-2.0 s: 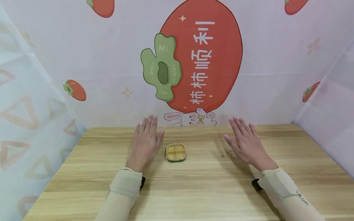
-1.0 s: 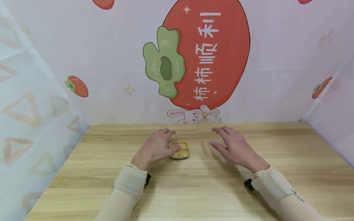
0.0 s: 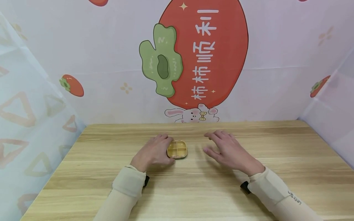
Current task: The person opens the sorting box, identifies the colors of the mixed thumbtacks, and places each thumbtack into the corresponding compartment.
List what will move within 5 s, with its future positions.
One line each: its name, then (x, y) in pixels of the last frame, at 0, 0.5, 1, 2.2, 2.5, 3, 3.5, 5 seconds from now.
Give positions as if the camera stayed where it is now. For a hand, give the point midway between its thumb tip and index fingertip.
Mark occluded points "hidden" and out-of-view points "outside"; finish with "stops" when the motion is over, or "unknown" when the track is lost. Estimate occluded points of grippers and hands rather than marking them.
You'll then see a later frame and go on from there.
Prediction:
yellow sorting box with clear hinged lid: (177, 149) (181, 152) (189, 157) (195, 163) stops
left hand: (170, 151) (175, 154) (182, 159) (189, 165) (188, 165) (186, 167) stops
right hand: (202, 144) (201, 147) (197, 154) (197, 166) (197, 167) (197, 167) (197, 166) (198, 158)

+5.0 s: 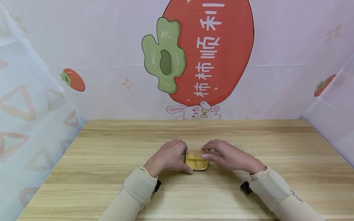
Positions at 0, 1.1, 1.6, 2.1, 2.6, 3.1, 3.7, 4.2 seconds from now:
right hand: (199, 155) (201, 157) (201, 157) (201, 151) (202, 148) stops

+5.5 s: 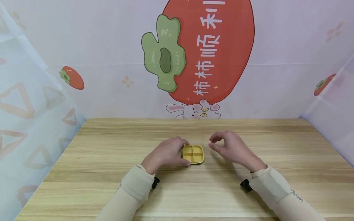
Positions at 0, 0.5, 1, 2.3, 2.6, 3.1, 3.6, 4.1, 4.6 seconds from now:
right hand: (208, 144) (212, 141) (217, 140) (225, 149) (225, 150) (226, 151) (224, 151) (223, 150) (221, 149)

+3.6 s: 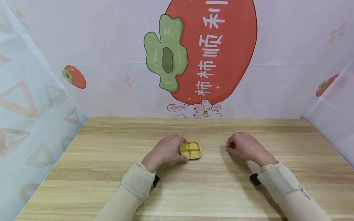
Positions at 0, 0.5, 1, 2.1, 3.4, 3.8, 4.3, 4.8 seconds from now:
small dark thumbtack: hidden hidden (222, 146) (208, 141) (191, 143) (187, 143) hidden hidden
right hand: (226, 151) (225, 150) (222, 149) (208, 142) (189, 147) (187, 146) stops

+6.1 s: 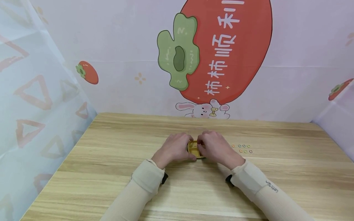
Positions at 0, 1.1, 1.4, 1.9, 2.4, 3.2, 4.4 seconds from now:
right hand: (196, 147) (227, 143) (230, 142) (233, 144) stops

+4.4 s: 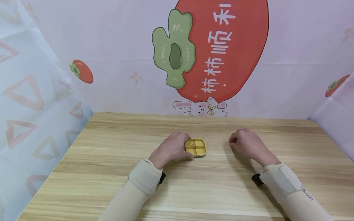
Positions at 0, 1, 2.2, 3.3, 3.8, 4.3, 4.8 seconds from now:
small orange thumbtack: hidden hidden (227, 144) (218, 143) (210, 142) (204, 142) (200, 143)
right hand: (229, 144) (230, 146) (226, 144) (217, 145) (209, 144) (202, 144) (197, 145)

